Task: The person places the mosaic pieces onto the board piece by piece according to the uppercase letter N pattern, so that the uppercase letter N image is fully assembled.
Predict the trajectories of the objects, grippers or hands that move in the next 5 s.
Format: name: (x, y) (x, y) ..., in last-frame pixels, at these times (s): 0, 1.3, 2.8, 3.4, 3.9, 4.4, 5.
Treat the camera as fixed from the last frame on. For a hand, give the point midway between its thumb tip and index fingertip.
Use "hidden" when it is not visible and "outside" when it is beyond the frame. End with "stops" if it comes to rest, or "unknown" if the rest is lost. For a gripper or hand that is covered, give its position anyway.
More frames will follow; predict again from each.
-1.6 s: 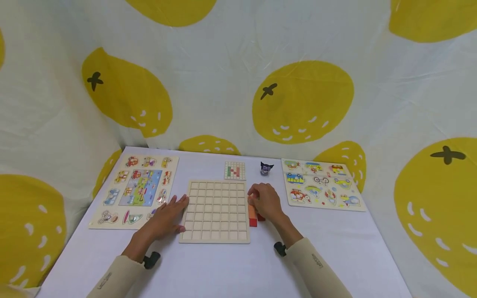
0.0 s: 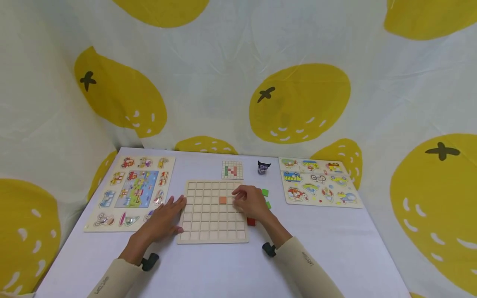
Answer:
orange square tile: hidden (251, 209) (223, 209) stops
orange square tile: (251, 215) (251, 215) hidden (251, 216) (251, 218) (244, 217) (226, 219)
right hand: (238, 199) (252, 207) (235, 207) (253, 215) (254, 217) (247, 216) (232, 219)

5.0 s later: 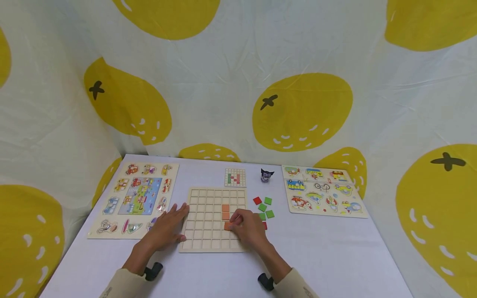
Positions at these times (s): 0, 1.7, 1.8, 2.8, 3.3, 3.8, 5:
red square tile: (257, 200) (257, 200) (257, 201) (249, 212) (233, 229) (225, 234) (225, 234)
right hand: (234, 226) (260, 201) (260, 201) (254, 211) (239, 228) (230, 233) (258, 232)

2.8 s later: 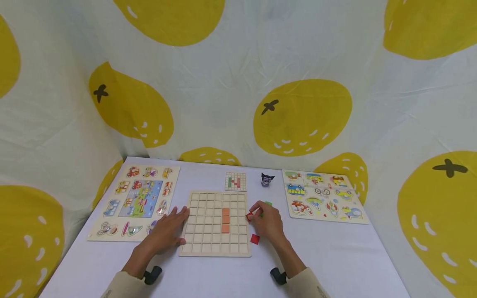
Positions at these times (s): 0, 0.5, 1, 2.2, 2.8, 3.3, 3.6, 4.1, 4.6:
red square tile: (250, 215) (233, 232) (225, 237) stops
red square tile: (255, 239) hidden hidden (256, 239) (256, 240) (255, 237) (244, 236) (227, 233) (223, 229)
right hand: (254, 215) (239, 231) (230, 236) (258, 236) (260, 242) (260, 238) (249, 237) (233, 234) (228, 229)

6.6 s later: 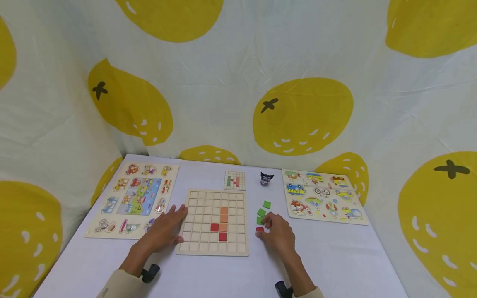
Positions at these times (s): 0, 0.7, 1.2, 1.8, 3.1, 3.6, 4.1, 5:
red square tile: (260, 230) (254, 235) (248, 231) (223, 228) (206, 218) stops
right hand: (264, 231) (258, 239) (252, 232) (227, 228) (212, 217) (228, 210) (261, 211) (256, 210)

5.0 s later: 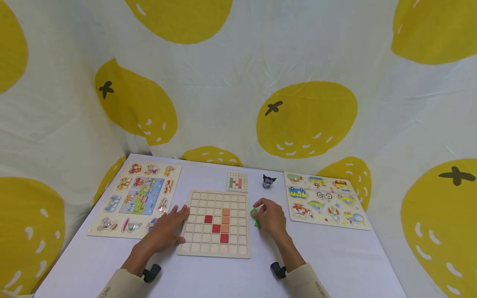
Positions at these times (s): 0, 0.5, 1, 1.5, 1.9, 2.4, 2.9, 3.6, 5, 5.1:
green square tile: (254, 212) (227, 217) (211, 217) (204, 214) (201, 211) stops
green square tile: (257, 224) (257, 224) (257, 224) (257, 224) (257, 224) (257, 224) (258, 224) (259, 223) (220, 220) (216, 220)
right hand: (258, 212) (232, 217) (216, 217) (210, 214) (207, 211) (208, 210) (235, 213) (262, 224) (226, 219) (223, 219)

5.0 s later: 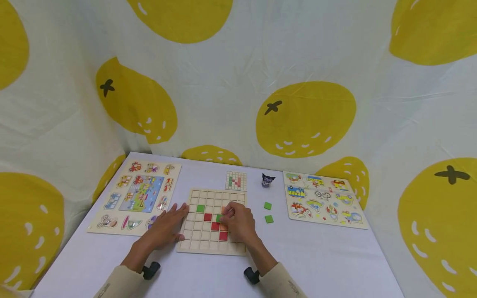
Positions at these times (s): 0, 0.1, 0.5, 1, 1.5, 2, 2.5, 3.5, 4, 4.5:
green square tile: (219, 218) (216, 218) (207, 217) (199, 216) stops
green square tile: (268, 206) (268, 206) (268, 206) (268, 206) (268, 206) (268, 206) (268, 206) (226, 217) (207, 224) (198, 225)
right hand: (226, 217) (222, 217) (213, 217) (205, 216) (216, 210) (256, 203) (270, 207) (233, 216) (214, 223) (205, 224)

